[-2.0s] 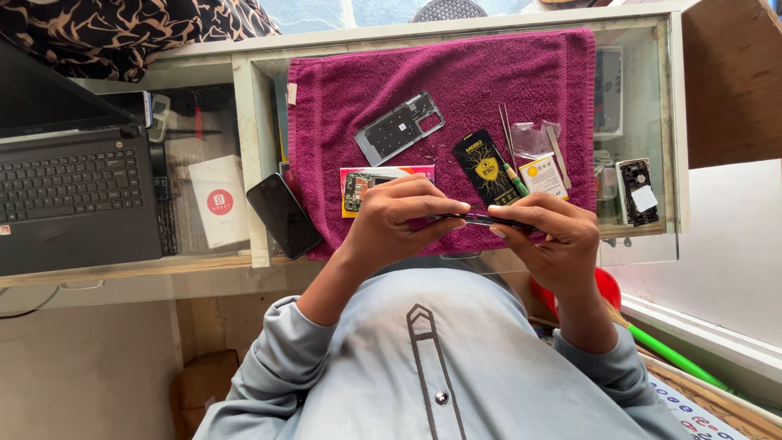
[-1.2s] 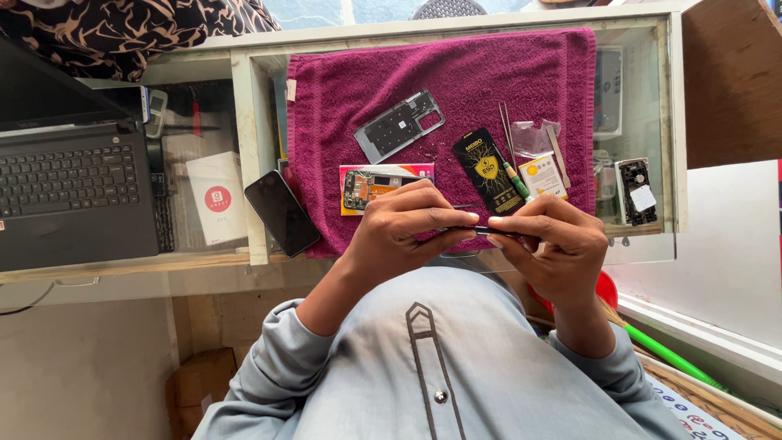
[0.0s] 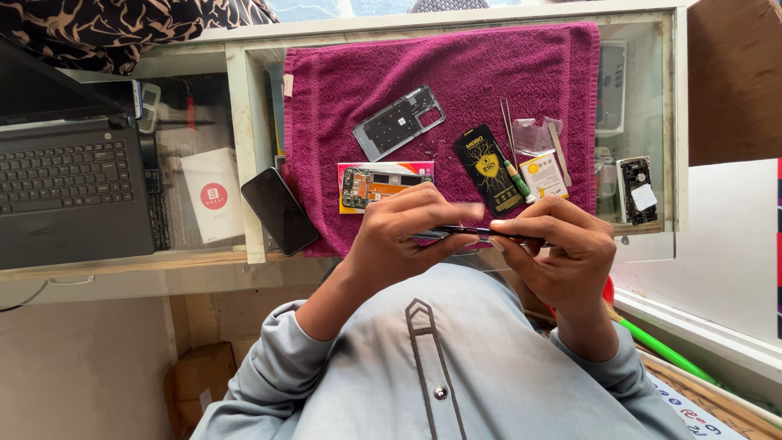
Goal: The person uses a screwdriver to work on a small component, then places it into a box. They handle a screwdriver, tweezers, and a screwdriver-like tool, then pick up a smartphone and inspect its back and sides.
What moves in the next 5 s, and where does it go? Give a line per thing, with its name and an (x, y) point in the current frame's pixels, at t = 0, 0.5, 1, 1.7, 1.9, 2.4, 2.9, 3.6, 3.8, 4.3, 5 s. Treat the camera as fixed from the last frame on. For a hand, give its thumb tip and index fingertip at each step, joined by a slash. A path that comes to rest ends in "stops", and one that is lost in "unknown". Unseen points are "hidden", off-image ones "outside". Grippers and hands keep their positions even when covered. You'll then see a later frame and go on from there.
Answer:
black phone mid-frame: (483, 232) (479, 235) (479, 238) (482, 247) (483, 252) stops
left hand: (477, 244)/(478, 208) (474, 244)/(469, 224) (473, 247)/(471, 226) (476, 256)/(474, 231) (476, 263)/(474, 242) (478, 271)/(477, 250) (479, 270)/(477, 249) (479, 271)/(478, 250) (479, 271)/(478, 250) (480, 267)/(477, 249) (481, 267)/(481, 221)
right hand: (493, 234)/(501, 218) (490, 238)/(499, 222) (489, 240)/(497, 223) (491, 250)/(500, 232) (490, 256)/(502, 237) (493, 264)/(504, 244) stops

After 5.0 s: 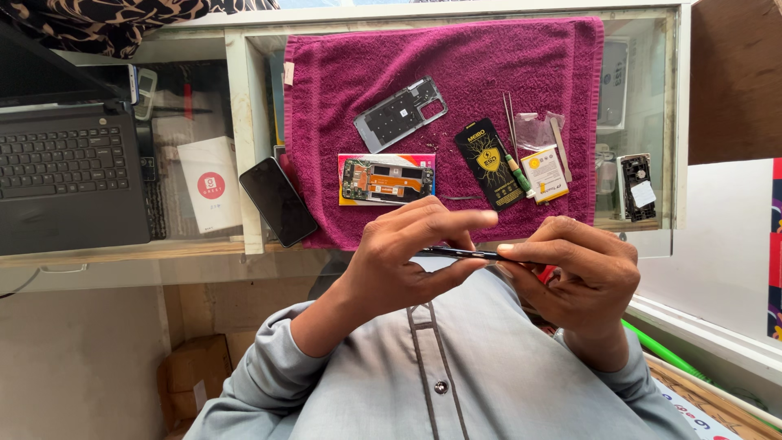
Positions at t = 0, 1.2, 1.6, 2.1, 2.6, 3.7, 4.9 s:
black phone mid-frame: (489, 254) (487, 263) (489, 265) stops
left hand: (486, 265)/(488, 218) (481, 268)/(480, 252) (483, 269)/(481, 251) (486, 271)/(487, 250) (487, 274)/(486, 249) (489, 271)/(486, 243) (486, 274)/(486, 237)

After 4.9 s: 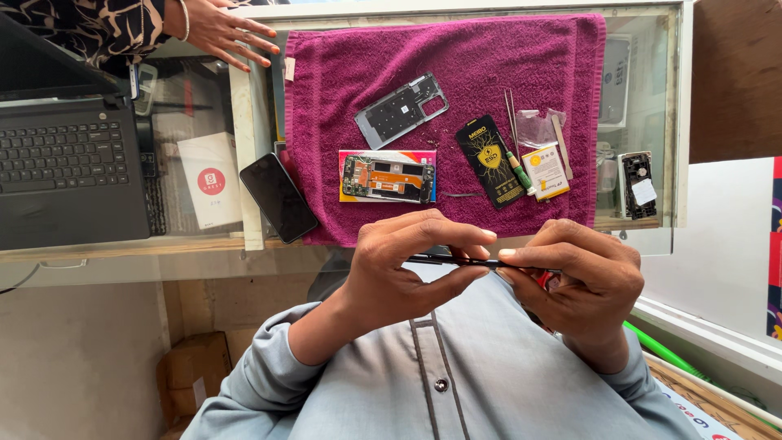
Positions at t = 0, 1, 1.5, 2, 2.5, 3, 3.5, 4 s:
black phone mid-frame: (490, 263) (488, 259) (483, 234) (477, 207) (475, 185) (471, 184) stops
green screwdriver: (520, 174) (520, 174) (520, 174) (520, 174) (540, 154) (574, 142) (621, 143) (592, 176)
left hand: (488, 271)/(488, 234) (481, 270)/(485, 229) (468, 236)/(477, 197) (483, 201)/(492, 170) (519, 117)/(513, 120) (522, 97)/(519, 100) (544, 136)/(547, 131) (517, 231)/(515, 225)
right hand: (498, 267)/(512, 247) (495, 263)/(512, 244) (494, 239)/(503, 221) (495, 218)/(503, 191) (532, 183)/(527, 172) (540, 182)/(544, 174) (534, 187)/(544, 177) (553, 183)/(561, 184)

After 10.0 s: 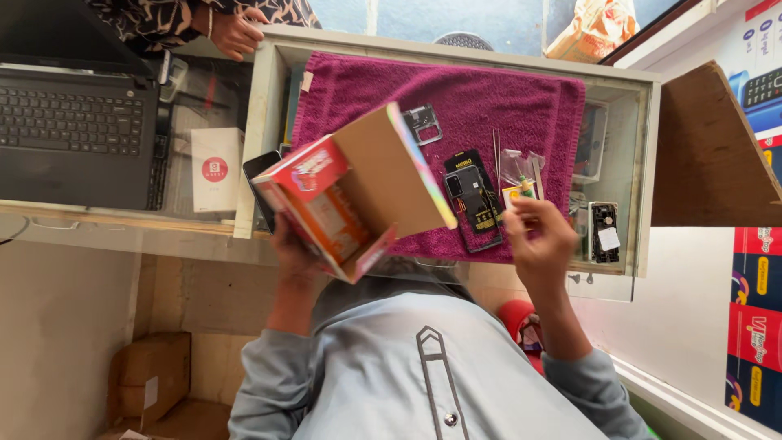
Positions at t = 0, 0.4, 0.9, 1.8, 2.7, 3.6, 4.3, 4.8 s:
red cardboard box: (328, 210) (325, 218) (284, 211) (331, 243) (396, 232) (394, 231) (388, 216) (390, 221)
phone display assembly with orange flex cable: (377, 199) (377, 199) (377, 199) (415, 178) (431, 216) (418, 208) (389, 207) (386, 217)
left hand: (276, 215)/(302, 192) (274, 227)/(296, 205) (233, 227)/(262, 193) (272, 246)/(312, 217) (365, 220)/(387, 206) (367, 190)/(371, 176) (359, 170)/(363, 174) (361, 173)/(362, 184)
right hand: (505, 218)/(511, 209) (456, 230)/(498, 191) (453, 224)/(488, 183) (428, 211)/(447, 170) (420, 256)/(445, 187) (411, 247)/(438, 189) (386, 237)/(417, 190) (389, 256)/(417, 200)

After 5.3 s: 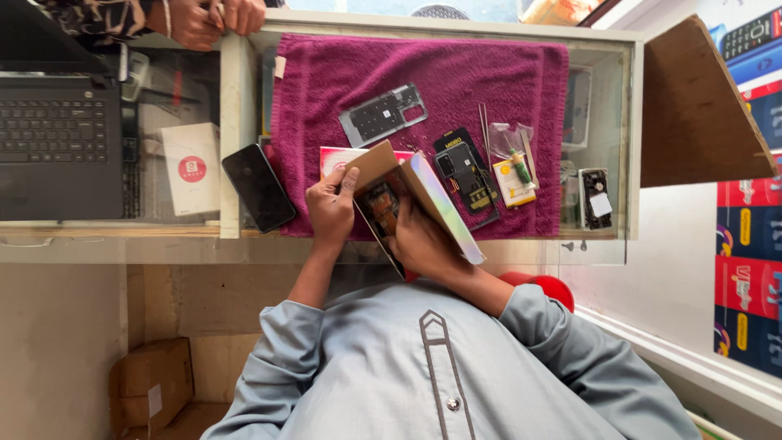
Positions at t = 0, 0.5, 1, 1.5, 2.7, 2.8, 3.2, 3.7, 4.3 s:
red cardboard box: (391, 214) (396, 207) (398, 207) (396, 196) stops
phone display assembly with orange flex cable: (385, 210) (389, 204) (388, 201) (388, 197) (382, 197) (381, 195) (382, 195) stops
yellow and white phone battery: (514, 181) (514, 181) (517, 179) (525, 180) hidden hidden hidden (389, 211) (391, 205)
left hand: (356, 168)/(356, 168) (350, 152)/(351, 146) (380, 200)/(369, 193) (454, 255)/(445, 198) (456, 302)/(471, 269) (453, 300)/(470, 265) (448, 292)/(456, 268) (422, 231)/(426, 219) (444, 251)/(411, 183)
right hand: (392, 237)/(404, 195) (459, 263)/(454, 248) (508, 197)/(530, 183) (522, 187)/(535, 184) (405, 211)/(401, 207) (403, 215)/(393, 209) (379, 218)/(369, 197) (472, 180)/(491, 162) (458, 215)/(495, 172)

